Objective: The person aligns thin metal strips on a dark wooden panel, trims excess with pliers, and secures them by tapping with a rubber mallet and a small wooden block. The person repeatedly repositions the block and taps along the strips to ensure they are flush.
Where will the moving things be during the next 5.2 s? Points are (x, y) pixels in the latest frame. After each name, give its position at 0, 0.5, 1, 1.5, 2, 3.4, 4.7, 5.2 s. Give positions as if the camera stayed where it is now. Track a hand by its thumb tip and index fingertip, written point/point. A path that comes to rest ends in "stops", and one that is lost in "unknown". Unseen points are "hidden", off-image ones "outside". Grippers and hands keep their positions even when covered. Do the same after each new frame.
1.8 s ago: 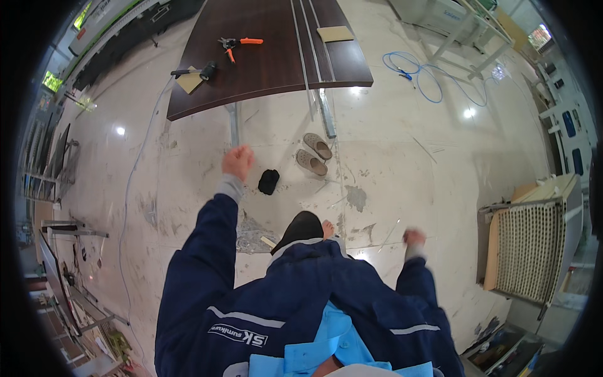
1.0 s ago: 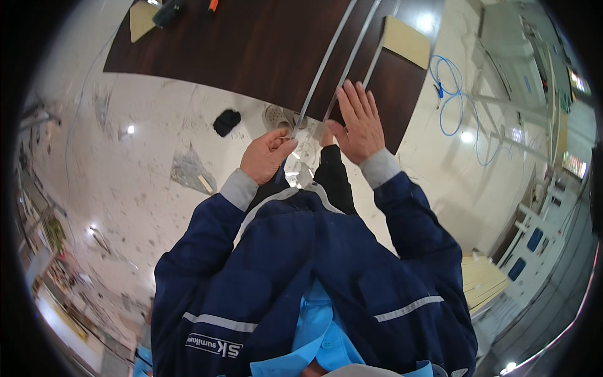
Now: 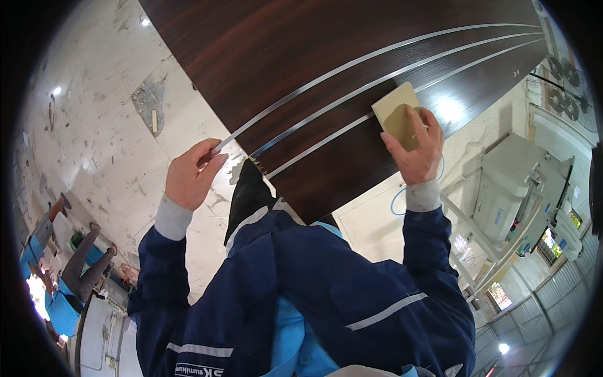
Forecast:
orange-handled metal snips: outside outside outside outside outside outside (255, 183) (307, 194)
small tan wooden block: (400, 115) (408, 120) (400, 128) stops
thin silver metal strip: (367, 57) (413, 41) (413, 41) (399, 46) (395, 46) (391, 47) (384, 43) (384, 43)
left hand: (222, 157)/(217, 144) (337, 157)/(331, 98) (243, 128)/(229, 99) (202, 160)/(204, 156) (204, 158)/(207, 155) (238, 135)/(236, 140) (325, 198)/(293, 152) (245, 147)/(231, 125)
right hand: (384, 135)/(408, 106) (385, 127)/(416, 114) (378, 66)/(403, 44) (378, 67)/(400, 41) (362, 56)/(401, 39) (361, 61)/(410, 40) (324, 262)/(322, 191) (322, 253)/(312, 209)

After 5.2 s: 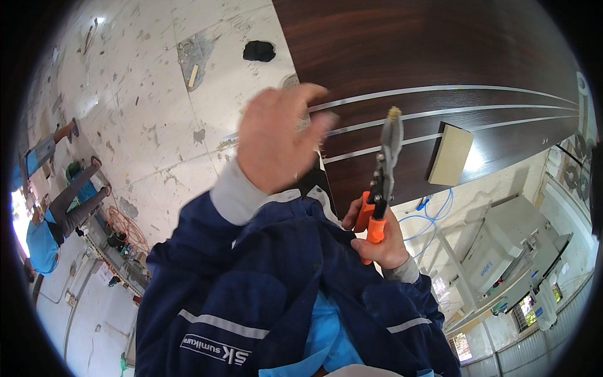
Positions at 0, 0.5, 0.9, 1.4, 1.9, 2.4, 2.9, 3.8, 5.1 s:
orange-handled metal snips: (381, 184) (358, 183) (352, 184) (347, 185) (336, 181) (332, 174) (330, 172) (340, 170) (292, 168)
thin silver metal strip: (452, 87) (435, 87) (434, 88) (432, 88) (435, 89) (440, 89) (441, 89) (470, 88) (470, 88)
left hand: (328, 122)/(319, 97) (298, 114)/(292, 118) (298, 114)/(291, 121) (299, 113)/(290, 123) (305, 112)/(291, 126) (305, 112)/(292, 128) (302, 114)/(296, 127) (287, 118)/(302, 102) (237, 94)/(240, 76)
right hand: (354, 247)/(355, 203) (346, 241)/(345, 201) (344, 241)/(342, 202) (340, 241)/(339, 203) (334, 234)/(335, 200) (333, 228)/(329, 194) (325, 224)/(328, 189) (349, 244)/(313, 195) (309, 240)/(288, 187)

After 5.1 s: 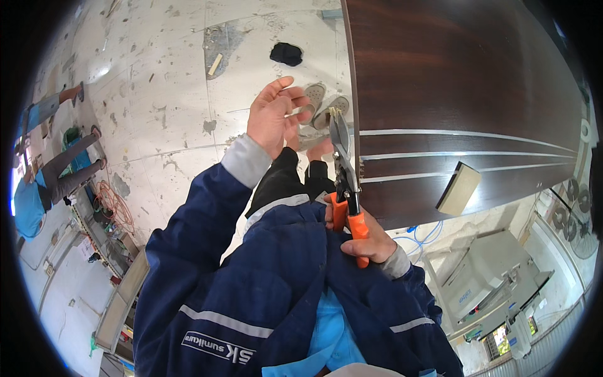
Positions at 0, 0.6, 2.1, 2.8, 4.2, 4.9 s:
orange-handled metal snips: (347, 185) (468, 133) (460, 47) (283, 68) (320, 53) (320, 53)
small tan wooden block: (459, 189) (459, 189) (459, 189) (459, 189) (459, 189) (445, 169)
left hand: (292, 100)/(295, 82) (361, 119)/(352, 110) (374, 127)/(354, 115) (383, 133)/(373, 116) (381, 190)/(394, 136) (378, 184)/(379, 129)
right hand: (346, 250)/(326, 199) (474, 149)/(449, 131) (451, 98)/(473, 100) (318, 98)/(329, 102) (462, 28)/(471, 29) (424, 184)/(456, 173)

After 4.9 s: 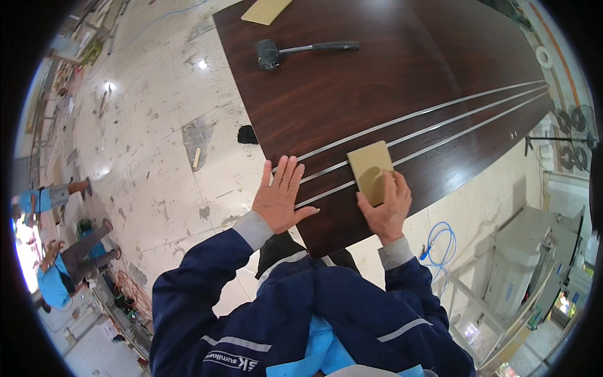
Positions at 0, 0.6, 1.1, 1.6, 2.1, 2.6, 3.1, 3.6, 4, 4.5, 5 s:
black rubber mallet: (297, 50) (297, 50) (321, 42) (339, 59) (423, 96) (443, 158) (441, 191) (418, 194) (377, 172) (339, 154) (380, 134)
small tan wooden block: (372, 172) (349, 165) (349, 165) (349, 165) (349, 161) (354, 155) (280, 157) (307, 152) (296, 154) (299, 150) (364, 130)
left hand: (315, 210)/(297, 164) (326, 207)/(304, 168) (329, 204)/(306, 166) (344, 214)/(320, 177) (375, 169)/(329, 150) (373, 165)/(337, 136) (234, 160)/(290, 126) (304, 173)/(301, 128) (289, 179)/(278, 137) (291, 177)/(280, 135) (354, 152)/(348, 112)
right hand: (363, 195)/(387, 170) (300, 46)/(323, 20) (276, 14)/(276, 6) (355, 71)/(356, 60) (451, 156)/(439, 155) (438, 195)/(430, 185) (433, 229)/(424, 216) (418, 226)/(415, 219) (389, 211)/(391, 191) (372, 194)/(374, 180) (412, 183)/(413, 175)

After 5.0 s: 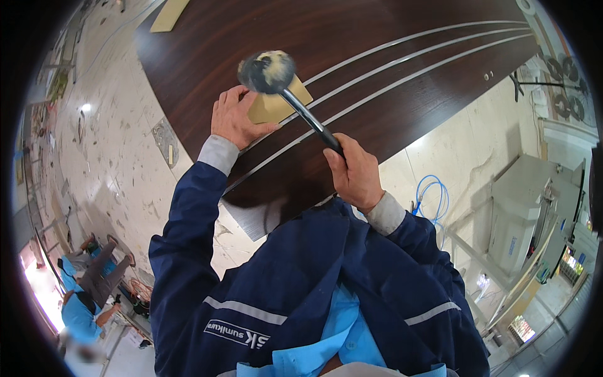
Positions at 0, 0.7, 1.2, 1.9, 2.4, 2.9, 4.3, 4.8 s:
black rubber mallet: (294, 100) (399, 74) (431, 47) (453, 36) (473, 34) (487, 33) (518, 28) (521, 26)
small tan wooden block: (280, 100) (352, 58) (392, 39) (433, 27) (455, 23) (469, 20) (504, 20) (511, 21)
left hand: (274, 126)/(260, 86) (354, 80)/(338, 40) (389, 58)/(374, 23) (430, 42)/(420, 12) (454, 36)/(442, 9) (469, 32)/(457, 8) (505, 27)/(497, 9) (512, 27)/(504, 11)
right hand: (327, 150)/(332, 139) (400, 108)/(403, 111) (432, 85)/(435, 92) (466, 69)/(470, 76) (482, 61)/(484, 68) (495, 54)/(497, 60) (524, 43)/(525, 47) (528, 41)/(528, 45)

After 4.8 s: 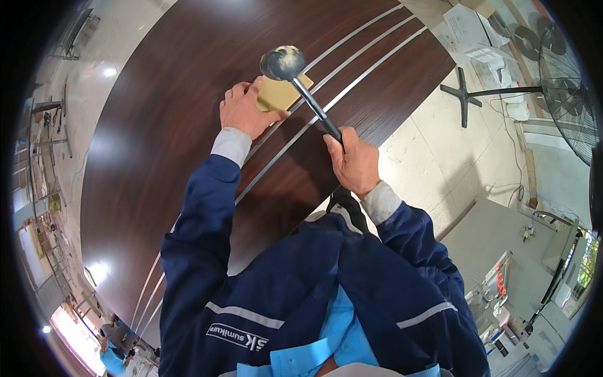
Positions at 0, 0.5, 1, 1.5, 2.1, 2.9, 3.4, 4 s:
black rubber mallet: (303, 90) (353, 38) (391, 22) (417, 19) (455, 50) (454, 43) (465, 33) (426, 28)
small tan wooden block: (282, 91) (316, 49) (356, 27) (384, 10) outside outside (402, 25) (402, 24)
left hand: (281, 116)/(258, 80) (322, 70)/(295, 38) (358, 44)/(334, 13) (386, 28)/outside (397, 70)/(370, 39) (381, 10)/outside (407, 41)/(389, 17) (408, 37)/(390, 14)
right hand: (327, 135)/(341, 137) (381, 81)/(392, 86) (408, 59)/(415, 68) (423, 49)/(431, 60) (463, 76)/(463, 85) (466, 73)/(464, 83) (473, 67)/(468, 72) (446, 54)/(448, 58)

